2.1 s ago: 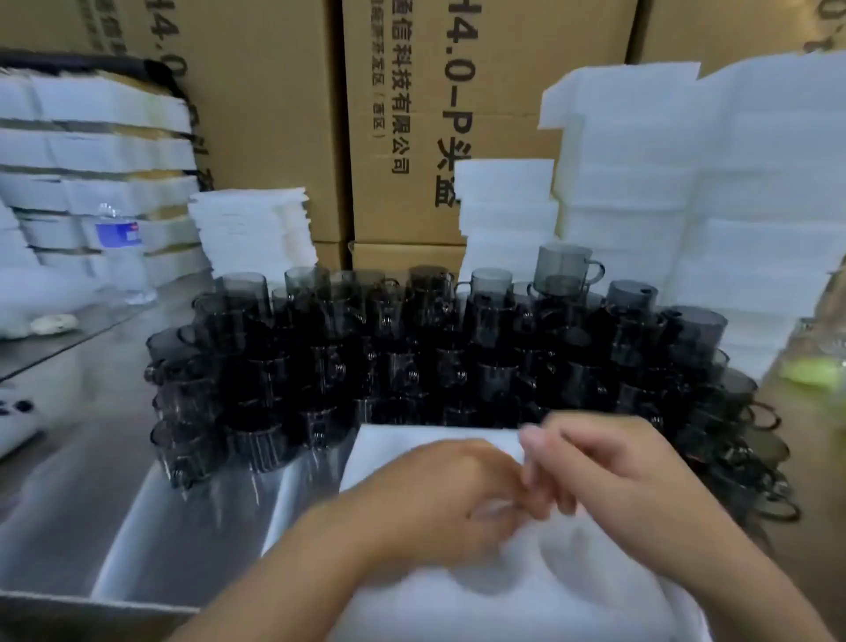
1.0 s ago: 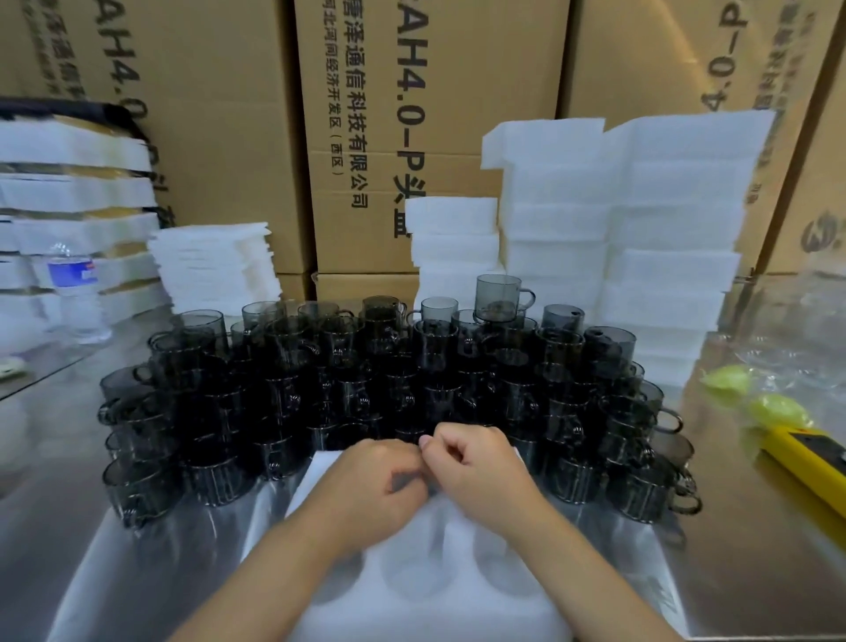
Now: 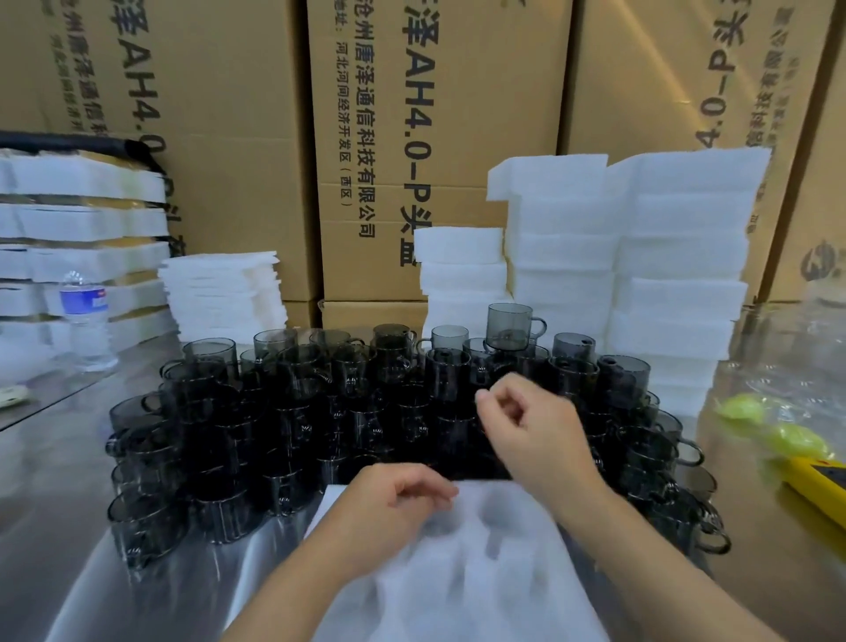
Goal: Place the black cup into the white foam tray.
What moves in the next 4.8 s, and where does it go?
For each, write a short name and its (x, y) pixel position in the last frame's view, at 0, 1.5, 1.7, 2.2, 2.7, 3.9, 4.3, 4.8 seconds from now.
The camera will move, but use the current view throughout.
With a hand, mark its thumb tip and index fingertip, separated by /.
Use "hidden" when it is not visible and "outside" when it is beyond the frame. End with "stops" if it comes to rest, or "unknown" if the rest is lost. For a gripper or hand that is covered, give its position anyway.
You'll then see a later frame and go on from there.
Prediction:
smoky black glass cup: (509, 327) (390, 425) (387, 423) (402, 440) (363, 488) (357, 514) stops
left hand: (418, 501)/(457, 496) (382, 470)/(404, 407) (356, 455)/(392, 414) (340, 434)/(359, 403) (328, 473)/(343, 447) (343, 506)/(362, 465) (339, 505)/(375, 477) (363, 516)/(374, 480)
right hand: (478, 392)/(494, 420) (376, 457)/(382, 384) (373, 462)/(388, 383) (379, 467)/(413, 392) (336, 536)/(339, 449) (336, 528)/(340, 493) (340, 526)/(348, 512) (457, 363)/(449, 345)

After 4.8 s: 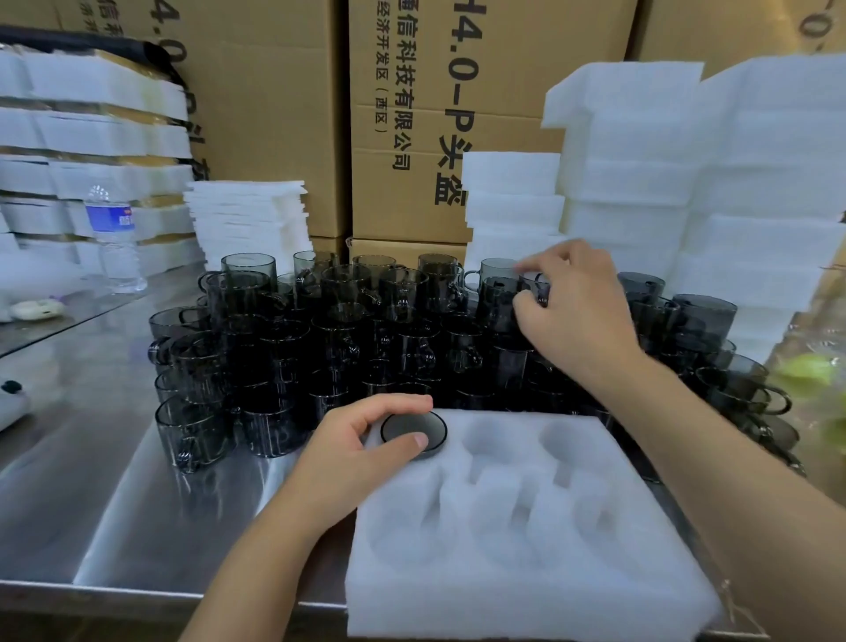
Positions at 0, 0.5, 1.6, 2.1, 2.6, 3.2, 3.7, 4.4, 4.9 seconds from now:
smoky black glass cup: (504, 303) (508, 301) (498, 327) (499, 337) (508, 341) (502, 331) (488, 383) (493, 425) (493, 436)
left hand: (420, 438)/(433, 402) (412, 436)/(433, 408) (490, 350)/(500, 319) (487, 342)/(506, 324) (481, 338)/(503, 315) (484, 345)/(478, 323) (481, 329)/(496, 358) (475, 394)/(485, 378) (487, 441)/(501, 410)
right hand: (525, 287)/(514, 269) (509, 302)/(512, 285) (501, 356)/(497, 347) (491, 364)/(506, 310) (495, 385)/(530, 294) (488, 367)/(529, 303) (503, 413)/(489, 320) (496, 454)/(467, 392) (478, 449)/(468, 426)

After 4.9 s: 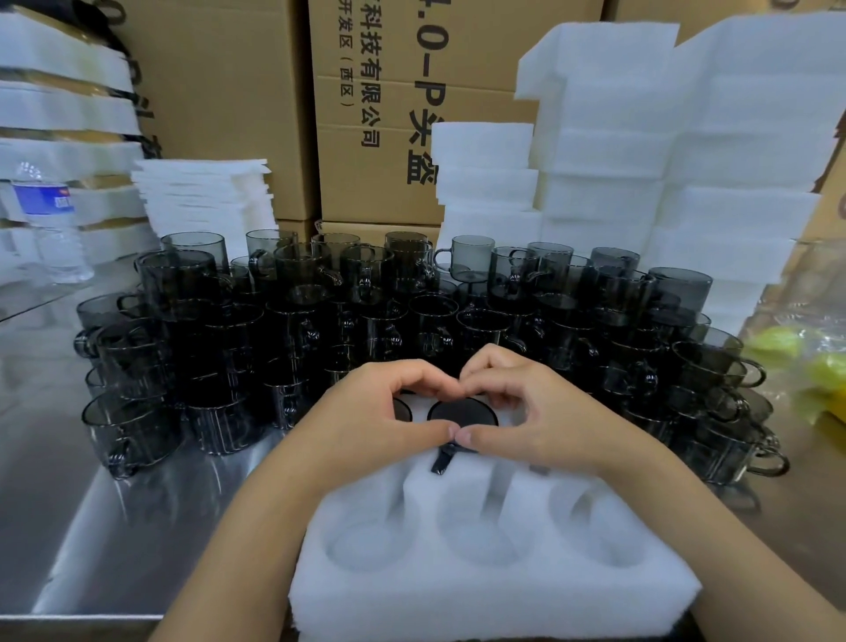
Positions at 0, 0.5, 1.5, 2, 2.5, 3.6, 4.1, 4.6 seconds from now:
smoky black glass cup: (408, 269) (408, 269) (417, 254) (486, 281) (463, 361) (477, 340) (562, 404) (554, 420)
left hand: (456, 428)/(470, 394) (466, 435)/(479, 391) (459, 428)/(468, 389) (456, 409)/(449, 327) (442, 404)/(448, 349) (451, 386)/(449, 381) (445, 389)/(451, 382) (444, 386)/(453, 377)
right hand: (446, 437)/(434, 413) (493, 325)/(474, 314) (435, 251)/(436, 241) (487, 305)/(500, 303) (438, 402)/(470, 323) (464, 377)/(489, 293) (556, 427)/(574, 358) (546, 430)/(544, 372)

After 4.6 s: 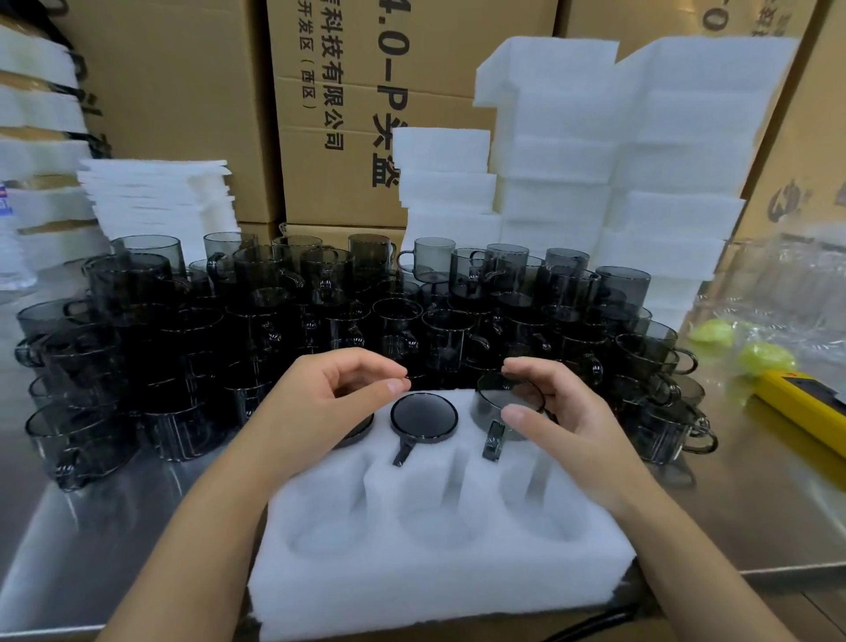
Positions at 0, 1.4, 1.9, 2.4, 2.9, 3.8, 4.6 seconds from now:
smoky black glass cup: (570, 293) (576, 287) (391, 331) (406, 352) (404, 356) (395, 382) (321, 491)
left hand: (403, 381)/(413, 372) (398, 383)/(411, 374) (380, 356)/(366, 298) (390, 377)/(378, 310) (384, 375)/(381, 303) (368, 356)/(403, 345) (326, 313)/(399, 347)
right hand: (499, 419)/(497, 365) (558, 292)/(561, 274) (406, 368)/(402, 352) (412, 400)/(408, 349) (401, 398)/(414, 320) (396, 428)/(396, 317) (312, 565)/(288, 422)

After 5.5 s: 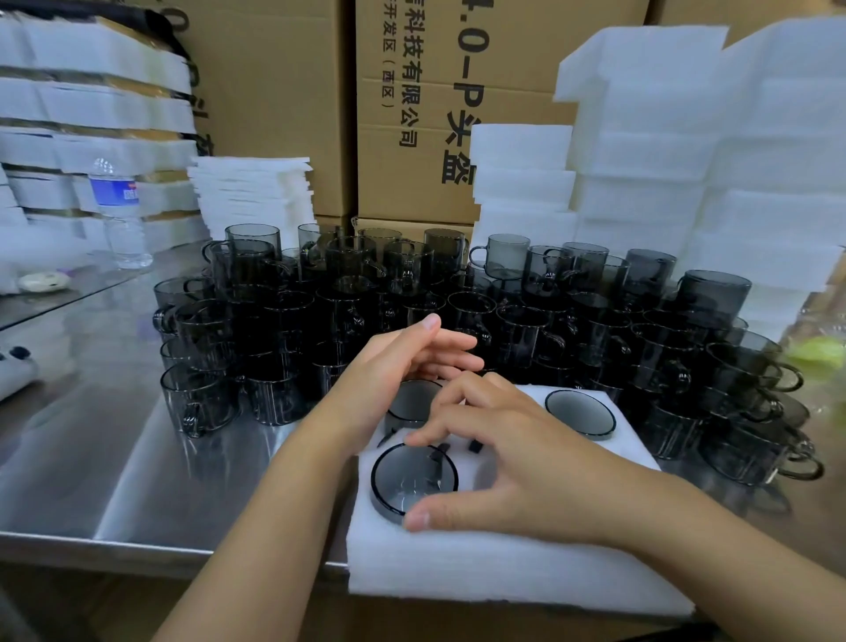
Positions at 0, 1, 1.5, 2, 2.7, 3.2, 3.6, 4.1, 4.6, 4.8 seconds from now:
smoky black glass cup: (404, 263) (404, 263) (420, 254) (478, 281) (503, 325) (515, 324) (531, 312) (534, 321) (516, 316) (489, 321)
left hand: (430, 313)/(477, 340) (461, 360)/(478, 390) (462, 363)/(479, 393) (466, 342)/(469, 313) (463, 353)/(470, 313) (471, 362)/(482, 320) (460, 333)/(501, 330) (504, 334)/(525, 315) (477, 274)/(504, 293) (472, 260)/(501, 296)
right hand: (402, 525)/(397, 451) (461, 292)/(442, 243) (430, 268)/(432, 255) (480, 316)/(491, 316) (493, 348)/(532, 304) (490, 360)/(535, 303) (503, 337)/(560, 281) (499, 352)/(546, 279) (501, 355)/(532, 281) (498, 366)/(522, 298)

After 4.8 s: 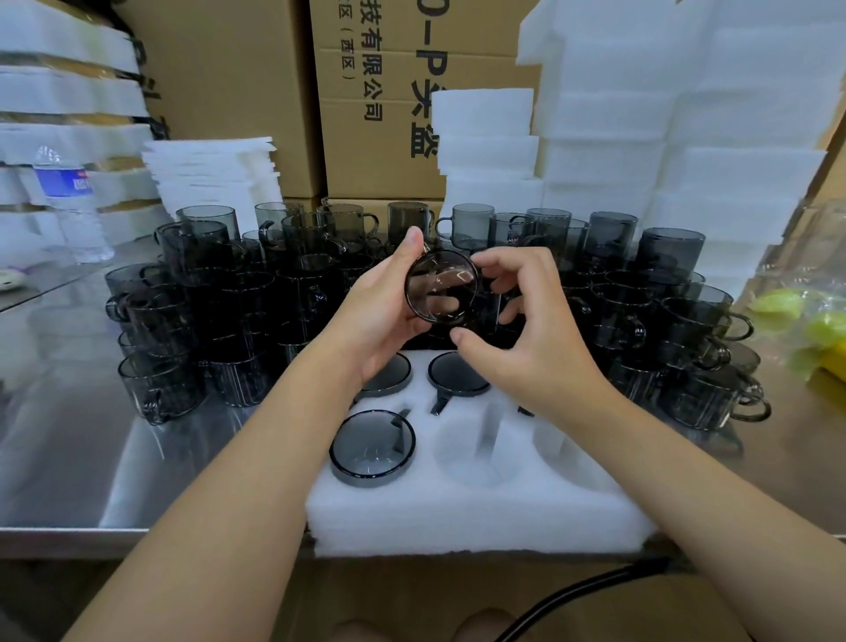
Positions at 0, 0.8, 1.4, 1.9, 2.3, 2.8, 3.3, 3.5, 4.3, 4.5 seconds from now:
smoky black glass cup: (443, 286) (485, 421) (481, 430) (477, 436) (477, 440) (476, 447) stops
left hand: (424, 226)/(458, 262) (452, 276)/(473, 296) (452, 280)/(473, 296) (453, 281)/(475, 295) (453, 282)/(475, 296) (456, 286)/(478, 299) (478, 311)/(492, 324) (485, 316)/(494, 324) (485, 324)/(500, 334) (484, 323)/(499, 333)
right hand: (454, 330)/(472, 261) (467, 477)/(472, 339) (460, 472)/(457, 376) (443, 486)/(448, 398) (451, 489)/(450, 410) (464, 474)/(441, 417) (465, 486)/(445, 419) (469, 489)/(442, 415) (484, 229)/(509, 227) (487, 228)/(499, 216)

